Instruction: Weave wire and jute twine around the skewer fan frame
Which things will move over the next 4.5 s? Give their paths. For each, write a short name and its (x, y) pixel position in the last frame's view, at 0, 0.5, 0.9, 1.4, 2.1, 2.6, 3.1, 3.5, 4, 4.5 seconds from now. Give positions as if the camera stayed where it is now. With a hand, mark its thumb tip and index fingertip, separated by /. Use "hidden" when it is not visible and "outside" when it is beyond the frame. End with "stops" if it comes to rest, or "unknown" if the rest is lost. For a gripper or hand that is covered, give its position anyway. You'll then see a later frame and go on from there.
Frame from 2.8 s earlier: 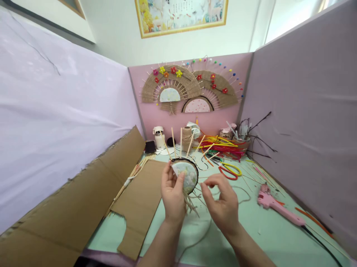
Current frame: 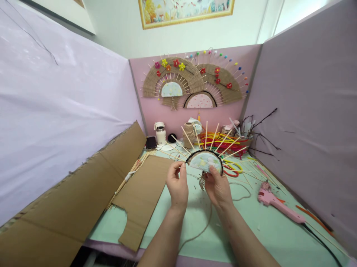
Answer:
semicircular fan frame with skewers: (204, 162) (205, 162) (204, 164) (203, 164) (202, 164) (204, 161) (195, 160) (191, 163) (194, 163) (195, 164)
left hand: (183, 164)/(184, 164) (183, 164)/(183, 163) (184, 164)/(180, 164) (183, 164)/(175, 164) (182, 166)/(178, 158) (182, 169)/(181, 168) (193, 163)/(192, 161) (193, 167)/(190, 158) (195, 172)/(192, 159) (195, 172)/(194, 160)
right hand: (209, 165)/(211, 161) (210, 166)/(210, 161) (209, 167)/(209, 162) (208, 168)/(209, 161) (207, 167)/(209, 161) (209, 166)/(208, 164) (203, 167)/(196, 169) (199, 178)/(202, 163) (196, 177)/(198, 160) (197, 177)/(197, 161)

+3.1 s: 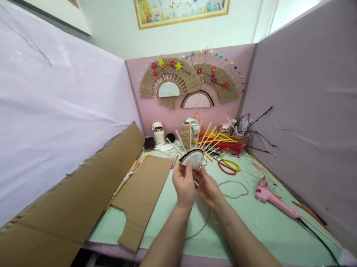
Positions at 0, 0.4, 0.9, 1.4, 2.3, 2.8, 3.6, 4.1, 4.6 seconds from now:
semicircular fan frame with skewers: (193, 159) (189, 162) (192, 162) (193, 162) (189, 163) (188, 162) (183, 156) (198, 157) (196, 159)
left hand: (191, 162)/(189, 160) (191, 166)/(188, 157) (193, 170)/(189, 158) (193, 171)/(191, 159) (188, 169)/(179, 157) (186, 168)/(178, 157) (176, 159)/(171, 157) (178, 162)/(179, 158) (176, 162)/(175, 161)
right hand: (201, 166)/(194, 168) (197, 177)/(199, 162) (193, 176)/(195, 159) (195, 176)/(194, 160) (193, 181)/(200, 161) (194, 177)/(202, 159) (193, 168)/(189, 172) (204, 163)/(202, 161) (202, 164)/(200, 161)

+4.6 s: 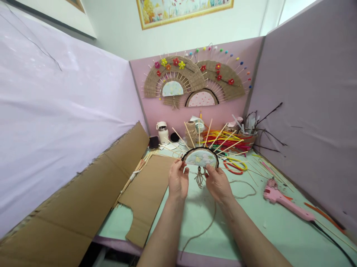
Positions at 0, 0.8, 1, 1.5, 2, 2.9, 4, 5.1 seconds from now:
semicircular fan frame with skewers: (200, 158) (197, 161) (196, 162) (193, 164) (196, 160) (196, 160) (177, 157) (187, 165)
left hand: (181, 161)/(179, 160) (179, 164)/(177, 164) (179, 165)/(176, 164) (175, 164)/(175, 164) (168, 160)/(178, 158) (178, 159)/(179, 158) (174, 160)/(172, 159) (189, 168)/(183, 158)
right hand: (206, 164)/(205, 161) (203, 166)/(201, 163) (201, 167)/(200, 165) (198, 170)/(197, 165) (202, 166)/(200, 163) (202, 165)/(200, 163) (195, 169)/(195, 166) (189, 175)/(188, 158)

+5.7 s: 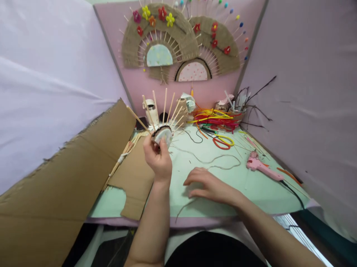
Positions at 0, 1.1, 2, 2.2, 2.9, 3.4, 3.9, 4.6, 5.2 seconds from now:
semicircular fan frame with skewers: (162, 136) (177, 166) (181, 174) (180, 175) (178, 177) (175, 180) (168, 183) (171, 183) (179, 182)
length of jute twine: (215, 162) (236, 160) (201, 157) (209, 159) (222, 158) (223, 161) (204, 159) (223, 159) (224, 160)
left hand: (164, 140)/(152, 133) (177, 154)/(175, 147) (180, 161)/(177, 153) (179, 162)/(176, 154) (177, 164)/(171, 155) (173, 166)/(168, 157) (165, 170)/(162, 161) (168, 170)/(164, 160) (176, 168)/(170, 158)
right hand: (189, 193)/(186, 185) (242, 132)/(238, 131) (209, 143)/(205, 145) (222, 146)/(216, 142) (267, 159)/(276, 143) (226, 135)/(227, 144) (208, 131)/(198, 134) (230, 139)/(228, 142) (260, 165)/(261, 162)

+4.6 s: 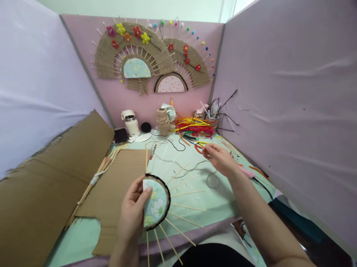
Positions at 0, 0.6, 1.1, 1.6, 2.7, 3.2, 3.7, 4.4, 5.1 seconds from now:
semicircular fan frame with skewers: (155, 201) (163, 198) (168, 191) (167, 195) (160, 162) (164, 162) (166, 161) stops
pink hot glue gun: (247, 172) (236, 164) (253, 150) (203, 183) (205, 181) (205, 180) stops
length of jute twine: (204, 166) (216, 164) stops
left hand: (151, 186)/(146, 176) (159, 183)/(152, 172) (165, 181)/(158, 168) (163, 189)/(151, 175) (161, 165)/(158, 156) (162, 164)/(158, 156) (164, 164)/(161, 155) stops
right hand: (208, 146)/(207, 149) (236, 166)/(237, 163) (254, 158)/(237, 153) (209, 190)/(193, 192) (207, 187)/(192, 185) stops

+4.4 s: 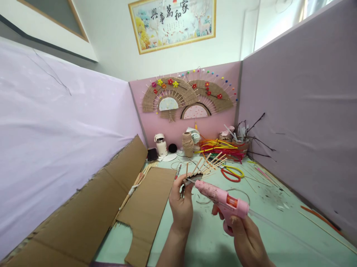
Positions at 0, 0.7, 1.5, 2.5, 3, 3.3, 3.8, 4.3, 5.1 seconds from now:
semicircular fan frame with skewers: (191, 181) (191, 181) (191, 180) (169, 182) (158, 204) (156, 218) (185, 224) (190, 224) (191, 224)
pink hot glue gun: (226, 202) (226, 202) (225, 202) (269, 188) (271, 195) stops
length of jute twine: (241, 191) (241, 191) (241, 191) (241, 191) (241, 191) (228, 193) (193, 186) (212, 190) (216, 190)
left hand: (189, 184)/(186, 175) (189, 184)/(187, 175) (190, 184)/(186, 175) (165, 180)/(152, 172) (154, 194)/(142, 185) (153, 205)/(143, 193) (181, 211)/(176, 196) (185, 215)/(179, 198) (188, 220)/(188, 202)
right hand: (230, 211)/(216, 213) (230, 212)/(216, 213) (229, 212)/(217, 214) (269, 190)/(270, 186) (228, 196)/(224, 192) (204, 199)/(204, 202) (206, 181)/(204, 183) (192, 196)/(189, 198) (193, 197)/(189, 200)

